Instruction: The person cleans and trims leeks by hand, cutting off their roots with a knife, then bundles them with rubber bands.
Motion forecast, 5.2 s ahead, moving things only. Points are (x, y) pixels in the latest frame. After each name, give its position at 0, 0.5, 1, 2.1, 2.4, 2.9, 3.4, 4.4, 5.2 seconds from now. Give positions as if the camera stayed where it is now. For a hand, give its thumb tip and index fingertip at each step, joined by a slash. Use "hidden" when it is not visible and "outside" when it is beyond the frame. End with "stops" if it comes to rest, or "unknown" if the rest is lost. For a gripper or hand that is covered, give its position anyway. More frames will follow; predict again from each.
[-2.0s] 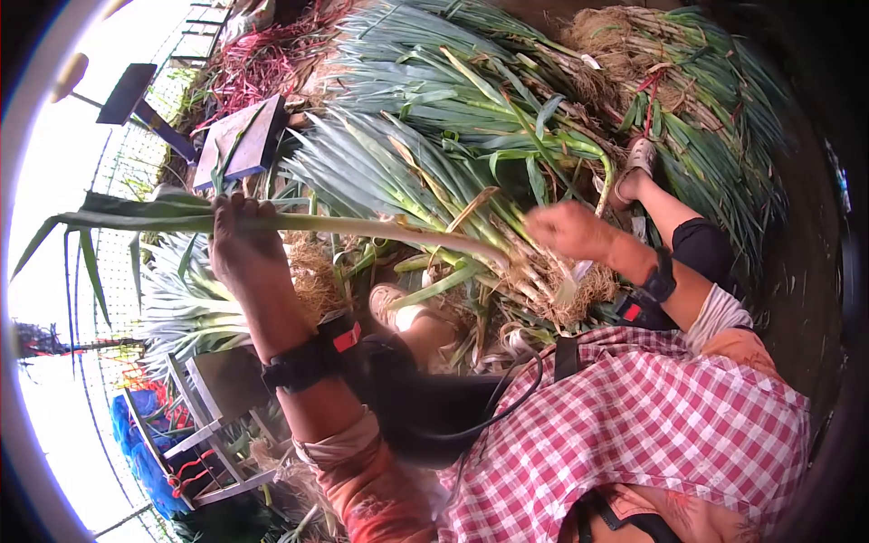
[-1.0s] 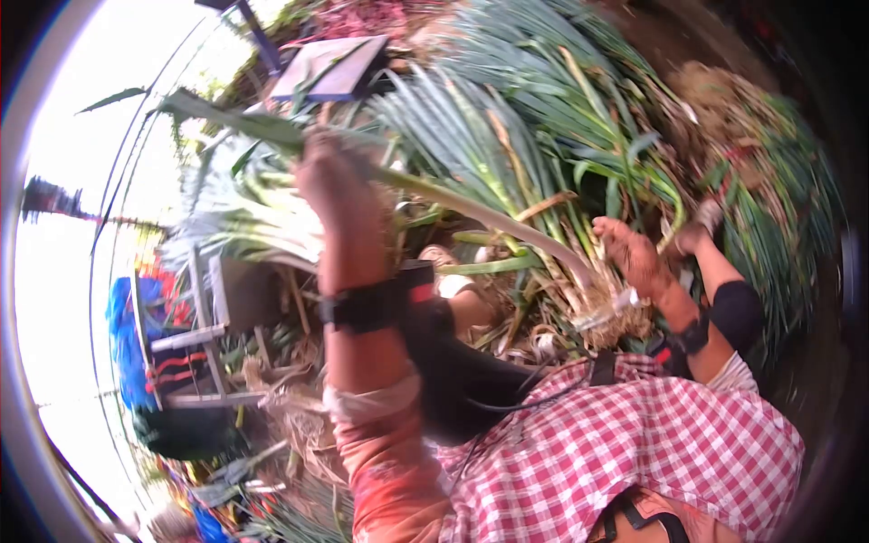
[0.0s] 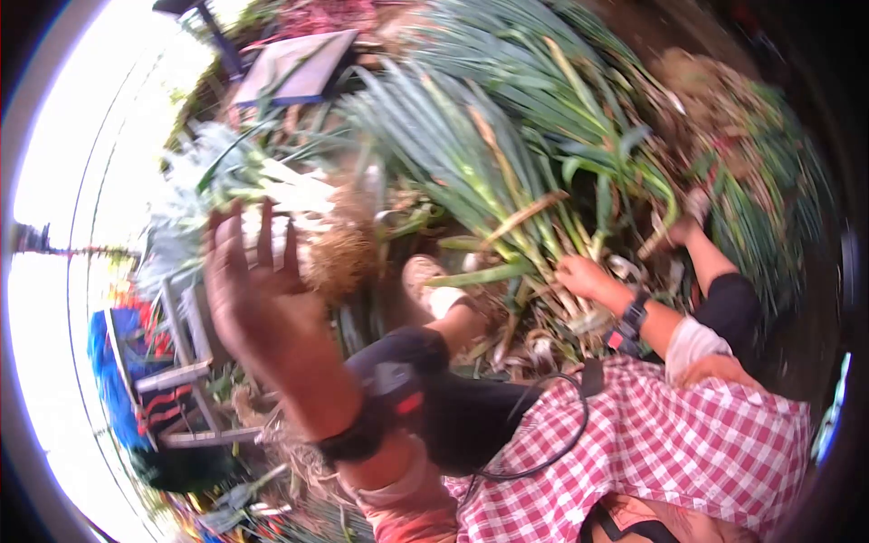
long green leek: hidden (513, 193) (581, 163) (457, 106) (446, 124) (400, 164) (359, 185) (174, 165) hidden
left hand: (227, 229)/(221, 210) (350, 144)/(338, 129) (534, 134)/(519, 126) (408, 29)/(385, 41) (392, 28)/(394, 35) (233, 75)/(292, 50) (212, 130)/(240, 107) (182, 157)/(152, 188) (318, 96)/(305, 95)
right hand: (556, 273)/(559, 269) (561, 282)/(574, 259) (607, 227)/(598, 223) (607, 234)/(610, 237) (596, 191)/(577, 203) (583, 211)/(586, 219) (618, 260)/(598, 231) (357, 207)/(356, 186) (573, 298)/(580, 285)

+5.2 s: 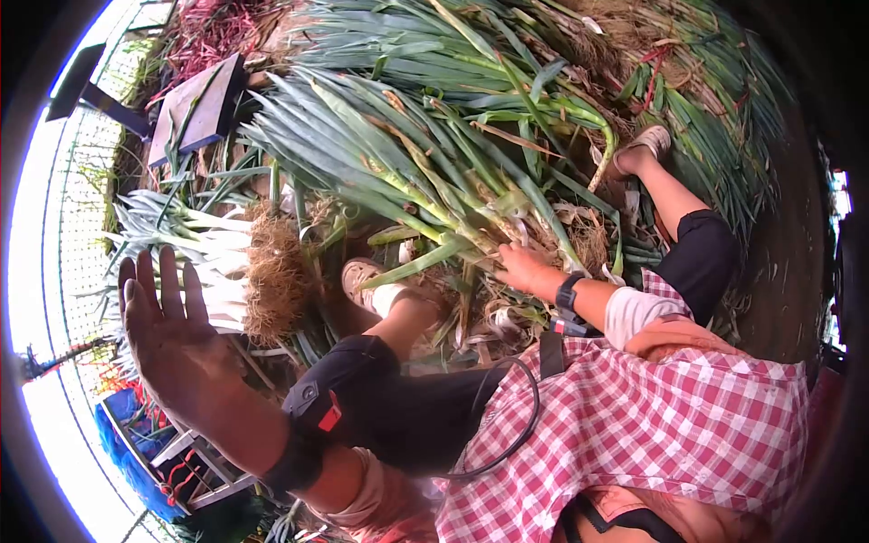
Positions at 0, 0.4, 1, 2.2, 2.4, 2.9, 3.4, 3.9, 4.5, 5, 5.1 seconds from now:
long green leek: (405, 187) (412, 183) (404, 140) (456, 142) (457, 145) (445, 155) (455, 155) (420, 181) (448, 152) (419, 176) (414, 179)
left hand: (128, 288)/(133, 261) (232, 205)/(238, 183) (393, 147)/(408, 138) (490, 199)/(498, 202) (527, 276)/(528, 273) (446, 174)/(448, 179) (564, 240)/(562, 241) (426, 176)/(412, 186) (576, 237)/(572, 251) (431, 185)/(448, 187) (414, 184)/(432, 185)
right hand: (502, 268)/(508, 251) (498, 251)/(501, 238) (535, 247)/(536, 213) (564, 217)/(544, 235) (564, 215)/(553, 236) (545, 253)/(547, 251) (552, 225)/(552, 207) (538, 254)/(528, 235) (547, 219)/(547, 199) (512, 247)/(504, 234) (539, 259)/(531, 249)

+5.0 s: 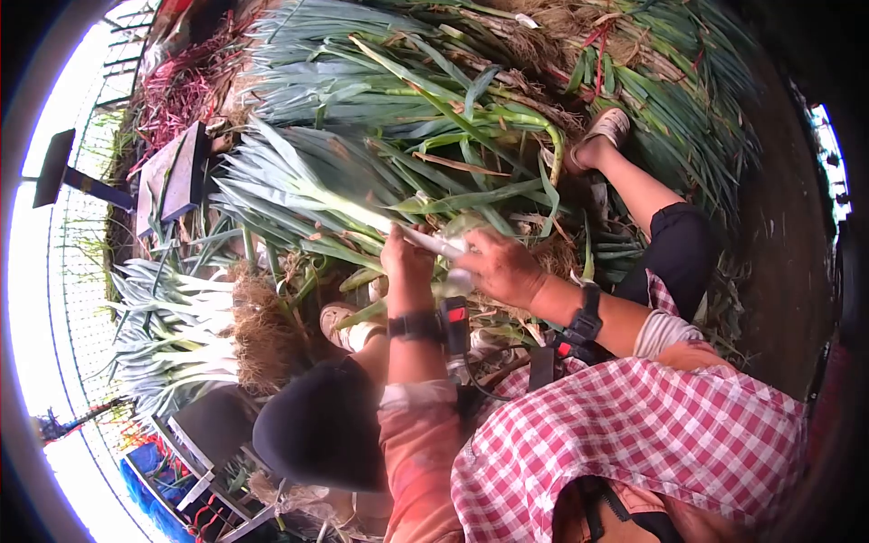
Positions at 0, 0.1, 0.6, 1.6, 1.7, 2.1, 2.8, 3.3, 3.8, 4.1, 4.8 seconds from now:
long green leek: (369, 217) (362, 223) (343, 225) (166, 302) (133, 332) hidden hidden hidden hidden hidden hidden
long green leek: hidden hidden hidden hidden hidden hidden (392, 199) (315, 156) (226, 193) (190, 232) (167, 245)
left hand: (387, 223)/(405, 221) (370, 225)/(388, 222) (348, 231)/(367, 224) (178, 302)/(181, 286) (136, 331)/(139, 322) (162, 336)/(148, 317) (150, 267)/(156, 243) (241, 169)/(264, 167) (196, 144)/(203, 143) (138, 184)/(135, 178) (118, 210)/(131, 210)
right hand: (473, 274)/(461, 262) (500, 283)/(489, 274) (437, 212)/(434, 182) (531, 249)/(548, 249) (521, 251)/(539, 250) (515, 269)/(527, 263) (480, 249)/(488, 234) (480, 223)/(489, 200) (289, 235)/(288, 210) (360, 265)/(367, 253) (283, 242)/(287, 215)

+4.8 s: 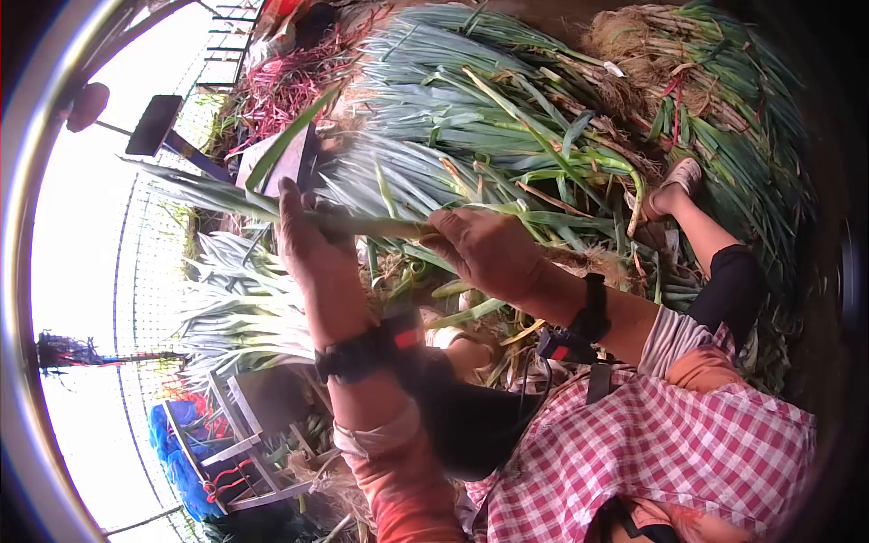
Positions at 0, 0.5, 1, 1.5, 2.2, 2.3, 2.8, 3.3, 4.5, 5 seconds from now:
long green leek: (333, 223) (328, 238) (334, 237) (332, 244) (336, 237) (341, 228) (353, 206) (337, 231) (322, 217) (219, 347)
left hand: (284, 183)/(293, 188) (256, 191)/(275, 201) (270, 193)/(280, 189) (229, 208)/(249, 177) (258, 197)/(272, 201) (271, 193)/(286, 194) (335, 168)/(343, 165) (293, 185)/(301, 195) (322, 198)/(325, 201) (205, 335)/(200, 335)
right hand: (434, 242)/(439, 224) (431, 236)/(443, 248) (415, 236)/(427, 250) (529, 265)/(537, 263) (455, 259)/(464, 237) (451, 258)/(459, 245) (454, 231)/(454, 241) (567, 216)/(571, 226) (588, 288)/(596, 299) (568, 298)/(579, 304)

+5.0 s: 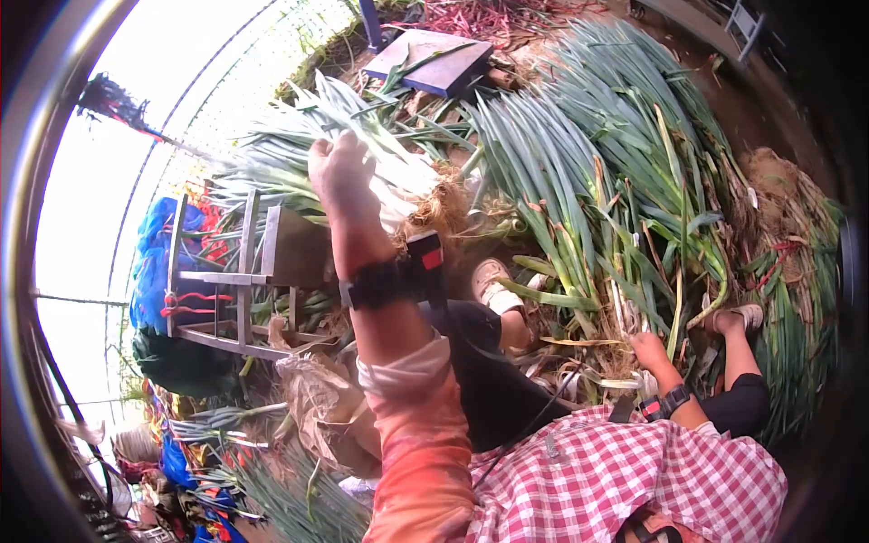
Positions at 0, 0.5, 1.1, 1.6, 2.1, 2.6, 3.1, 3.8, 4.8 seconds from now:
long green leek: hidden hidden (717, 218) (737, 221) (628, 155) (576, 124) (628, 217) (654, 228) (629, 254)
left hand: (349, 133)/(329, 133) (571, 113)/(539, 87) (656, 122)/(618, 94) (688, 191)/(671, 190) (645, 75)/(638, 80) (605, 48)/(596, 49) (612, 209)/(613, 207) (642, 337)/(647, 330) (611, 263)/(619, 266)
right hand: (631, 336)/(633, 347) (638, 310)/(645, 306) (645, 326)/(661, 321) (725, 323)/(718, 306) (670, 332)/(672, 325) (679, 280)/(685, 249) (658, 333)/(659, 320) (676, 292)/(662, 302) (664, 328)/(645, 336)

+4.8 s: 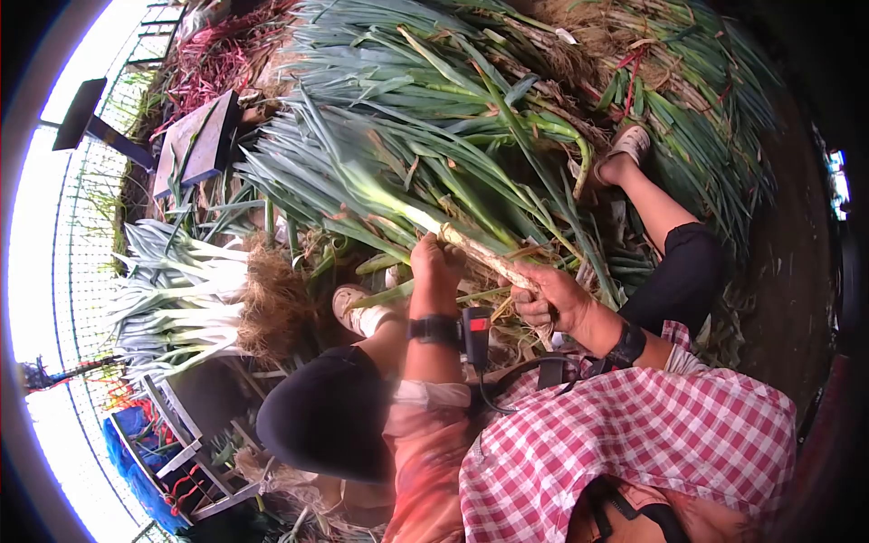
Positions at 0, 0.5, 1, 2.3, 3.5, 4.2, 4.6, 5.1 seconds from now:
long green leek: (424, 220) (433, 231) (445, 199) (436, 207) (313, 201) hidden hidden hidden
long green leek: hidden hidden hidden hidden hidden hidden (492, 149) (508, 130)
left hand: (429, 229)/(439, 227) (458, 246)/(454, 246) (532, 311)/(526, 310) (444, 219)/(458, 220) (316, 211)/(329, 198) (181, 262)/(165, 249) (231, 220)/(224, 193) (310, 164)/(308, 145)
right hand: (520, 262)/(505, 286) (523, 258)/(514, 286) (511, 227)/(515, 249) (507, 261)/(491, 250) (564, 266)/(573, 279) (543, 258)/(550, 258) (535, 211)/(548, 196) (552, 185)/(549, 179)

